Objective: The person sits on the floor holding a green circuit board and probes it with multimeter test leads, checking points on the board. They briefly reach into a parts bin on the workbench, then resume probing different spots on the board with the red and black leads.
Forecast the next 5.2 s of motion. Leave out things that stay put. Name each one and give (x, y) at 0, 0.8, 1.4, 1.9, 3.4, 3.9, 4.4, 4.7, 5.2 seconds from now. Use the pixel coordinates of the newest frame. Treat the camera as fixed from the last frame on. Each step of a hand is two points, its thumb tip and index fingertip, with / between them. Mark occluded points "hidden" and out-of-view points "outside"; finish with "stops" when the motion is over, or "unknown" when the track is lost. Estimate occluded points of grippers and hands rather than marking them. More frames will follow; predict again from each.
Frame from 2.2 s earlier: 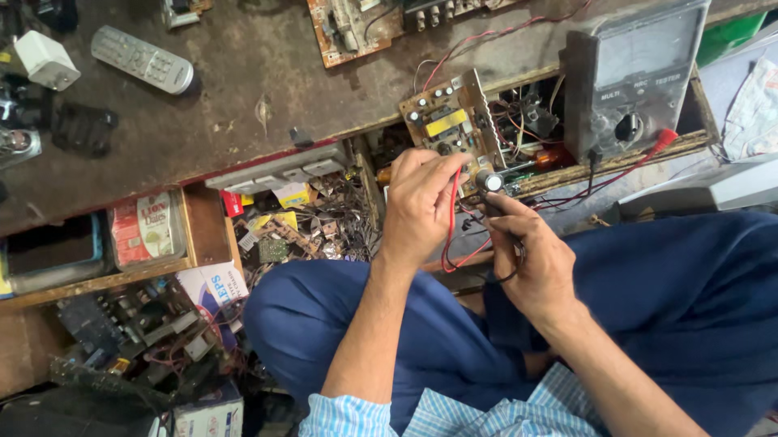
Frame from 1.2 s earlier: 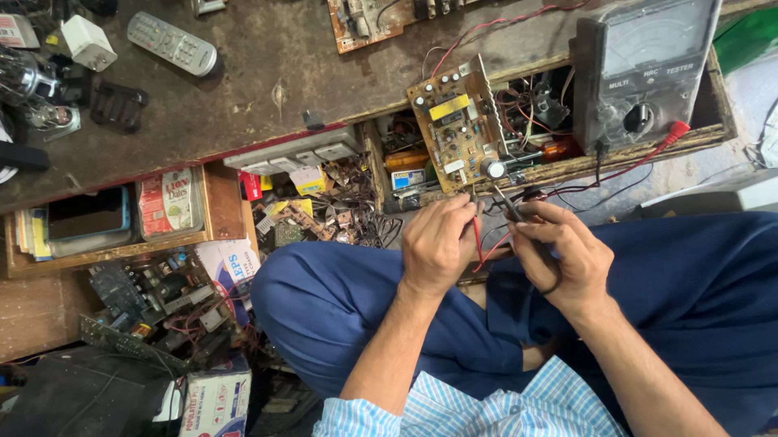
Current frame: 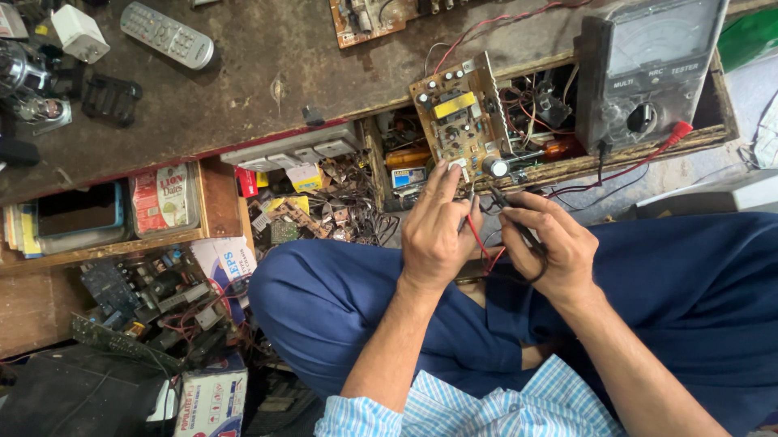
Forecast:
small green circuit board with yellow transformer: (462, 123) (462, 123) (462, 123) (462, 123) (477, 163) (489, 168) (498, 167) (496, 161) (494, 160)
red multimeter test lead with probe: (468, 214) (467, 213) (403, 185) (402, 141) (397, 149) (418, 158) (418, 153) (430, 154) (434, 150)
black multimeter test lead with probe: (513, 217) (510, 211) (523, 225) (556, 159) (561, 180) (554, 189) (552, 191) (573, 189) (541, 190)
left hand: (476, 197)/(461, 209) (475, 194)/(462, 206) (416, 173)/(396, 182) (423, 136)/(415, 132) (415, 147)/(410, 140) (436, 159)/(430, 151) (436, 148)/(436, 152) (445, 153)/(444, 154) (446, 146)/(449, 146)
right hand: (505, 220)/(512, 210) (503, 215)/(509, 204) (513, 226)/(526, 218) (500, 179)/(530, 160) (519, 200)/(534, 202) (514, 208)/(528, 212) (511, 209)/(526, 211) (525, 206)/(542, 206) (496, 217)/(514, 194)

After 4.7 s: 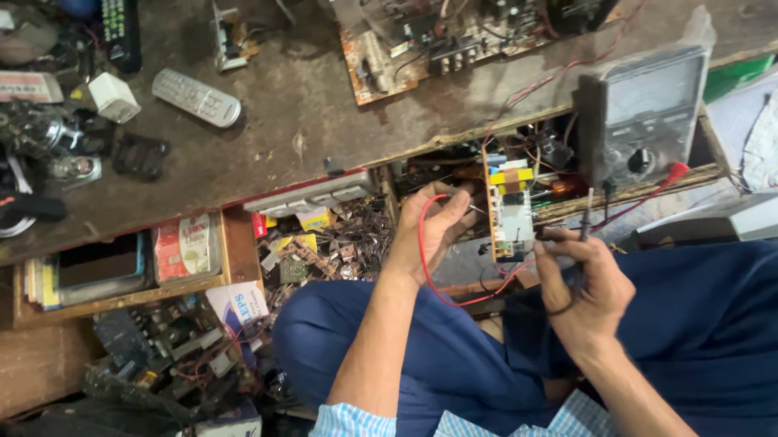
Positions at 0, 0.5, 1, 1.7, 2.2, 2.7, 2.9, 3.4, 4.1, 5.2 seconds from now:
small green circuit board with yellow transformer: (508, 203) (503, 205) (518, 195) (499, 201) (506, 203) (518, 200) (530, 199) (566, 195) stops
red multimeter test lead with probe: (445, 198) (449, 194) (422, 205) (431, 203) (442, 186) (445, 195) (445, 203) (424, 199) (447, 204) (454, 210)
black multimeter test lead with probe: (585, 228) (556, 231) (582, 244) (553, 256) (547, 237) (526, 246) (521, 243) (518, 244) (516, 242) (511, 238)
left hand: (460, 197)/(458, 197) (461, 191)/(463, 190) (427, 204)/(431, 204) (448, 201)/(445, 202) (463, 187)/(458, 181) (467, 194)/(457, 189) (465, 201)/(455, 198) (437, 193)/(430, 189) (472, 191)/(462, 195) (475, 194)/(464, 195)
right hand: (539, 245)/(556, 245) (514, 257)/(530, 236) (568, 234)/(561, 220) (531, 245)/(538, 229) (520, 257)/(529, 233) (519, 249)/(527, 237) (515, 250)/(524, 233) (510, 249)/(517, 233) (510, 248)/(516, 231) (505, 246)/(511, 233)

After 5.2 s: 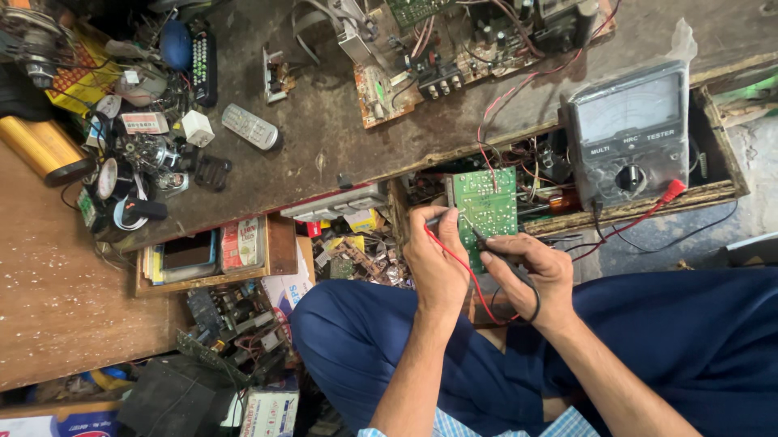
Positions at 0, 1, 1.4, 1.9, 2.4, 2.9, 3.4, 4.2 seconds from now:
red multimeter test lead with probe: (433, 223) (432, 223) (433, 222) (432, 223) (431, 236) (441, 236) stops
black multimeter test lead with probe: (494, 251) (494, 254) (495, 254) (494, 253) (505, 245) (506, 236) (505, 236) (504, 242)
left hand: (450, 209)/(445, 210) (450, 209)/(445, 210) (450, 211)/(445, 211) (450, 214)/(445, 213) (449, 223)/(446, 216) (454, 224)/(446, 219) (461, 227)/(454, 224) (461, 225)/(455, 222)
right hand: (488, 258)/(493, 246) (488, 260)/(495, 247) (488, 259)/(495, 249) (488, 260)/(494, 247) (500, 253)/(502, 238) (501, 246)/(507, 227) (500, 245)/(506, 228) (501, 247)/(502, 232)

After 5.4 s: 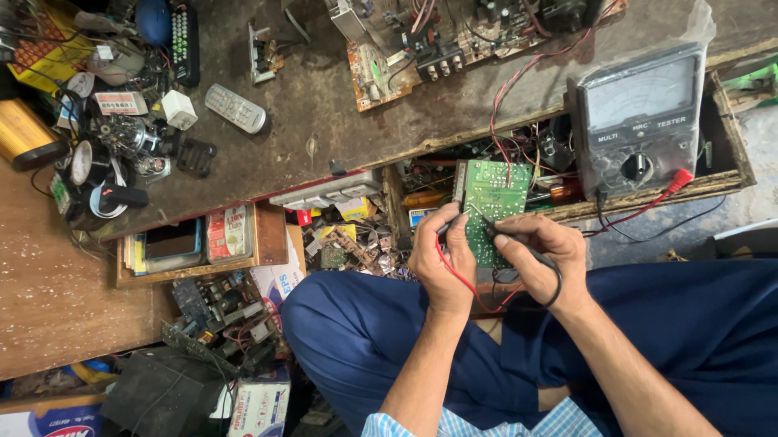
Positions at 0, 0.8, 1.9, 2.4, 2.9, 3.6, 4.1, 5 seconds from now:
red multimeter test lead with probe: (441, 229) (401, 235) (674, 334) (724, 200) (674, 211) stops
black multimeter test lead with probe: (503, 237) (568, 244) (600, 234) (663, 210) (631, 215) stops
black power cord with plug: hidden hidden hidden hidden hidden (661, 249) (533, 244) (462, 259)
left hand: (459, 215)/(453, 210) (422, 222)/(413, 217) (376, 297)/(342, 254) (458, 302)/(452, 277) (484, 222)/(479, 227) (517, 218)/(512, 201) (504, 236)/(509, 221) (355, 268)/(348, 262)
right hand: (502, 240)/(502, 227) (556, 260)/(543, 234) (676, 231)/(671, 221) (665, 237)/(662, 231) (688, 254)/(682, 248) (692, 260)/(691, 246) (561, 258)/(553, 234) (634, 267)/(621, 248)

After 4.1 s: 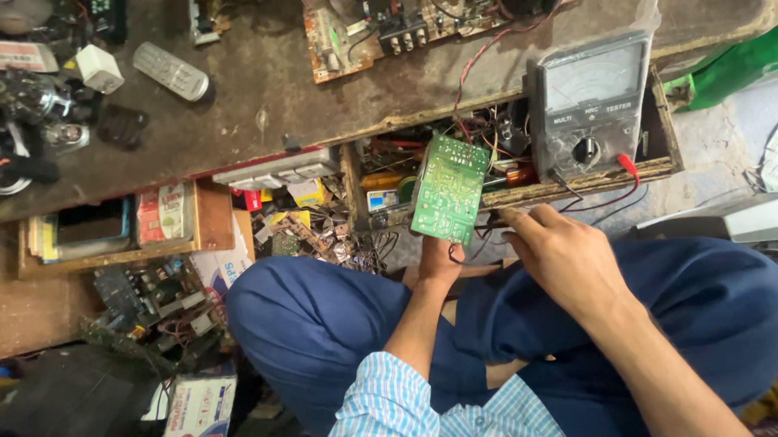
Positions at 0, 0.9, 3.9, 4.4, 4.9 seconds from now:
black power cord with plug: (489, 227) (421, 241) (336, 230) (350, 236) (350, 236)
left hand: (461, 219)/(466, 204) (309, 253)/(302, 247) (259, 183)/(287, 187) (225, 203)/(242, 194) (239, 198)/(258, 188)
right hand: (516, 238)/(509, 215) (581, 246)/(570, 228) unknown

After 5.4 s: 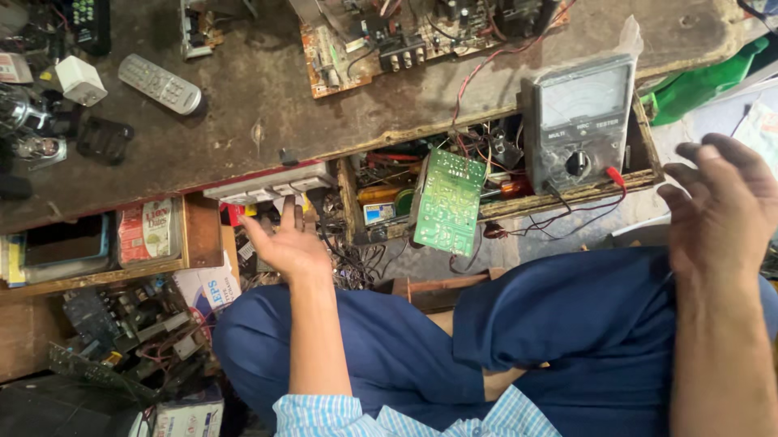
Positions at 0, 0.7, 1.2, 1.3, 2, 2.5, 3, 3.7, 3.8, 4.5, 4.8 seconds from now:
red multimeter test lead with probe: (590, 208) (567, 218) (553, 277) (550, 280) (471, 323) (397, 315) (448, 275) (476, 265) (477, 251) (345, 4) outside
black multimeter test lead with probe: (564, 211) (559, 217) (582, 223) (585, 219) (503, 302) (510, 277) (651, 223) (537, 279) (546, 266) (458, 15) (454, 20)
left hand: (231, 216)/(247, 194) (281, 223)/(250, 218) (550, 308)/(537, 274) (531, 311)/(529, 291) (9, 393)/(13, 336) (427, 207)/(471, 202) (468, 258)/(447, 204) (499, 259)/(487, 242) (505, 247)/(491, 225) (360, 5)/outside outside
right hand: (719, 160)/(725, 143) (517, 207)/(524, 194) (590, 233)/(574, 245) (594, 234)/(578, 244) (576, 253)/(563, 255) (502, 307)/(506, 286) (646, 215)/(625, 230) (501, 263)/(504, 246) (504, 238)/(508, 227) (476, 37)/(473, 15) (463, 32)/(466, 22)

